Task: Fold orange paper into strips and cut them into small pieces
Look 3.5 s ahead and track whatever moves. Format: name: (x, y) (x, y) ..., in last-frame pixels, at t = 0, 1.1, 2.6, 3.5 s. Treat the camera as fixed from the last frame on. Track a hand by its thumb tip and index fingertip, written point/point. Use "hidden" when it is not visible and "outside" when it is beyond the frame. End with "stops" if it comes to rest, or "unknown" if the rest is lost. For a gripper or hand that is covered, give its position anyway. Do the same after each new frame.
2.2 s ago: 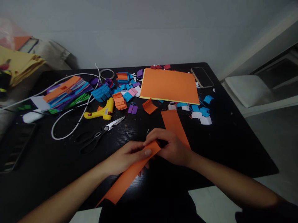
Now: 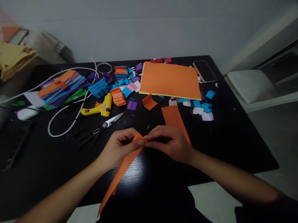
left hand: (147, 140)/(142, 146) (148, 144)/(142, 147) (146, 142)/(142, 146) (141, 135)/(141, 142)
right hand: (145, 146)/(143, 140) (146, 149)/(145, 145) (145, 147)/(145, 142) (145, 142)/(149, 143)

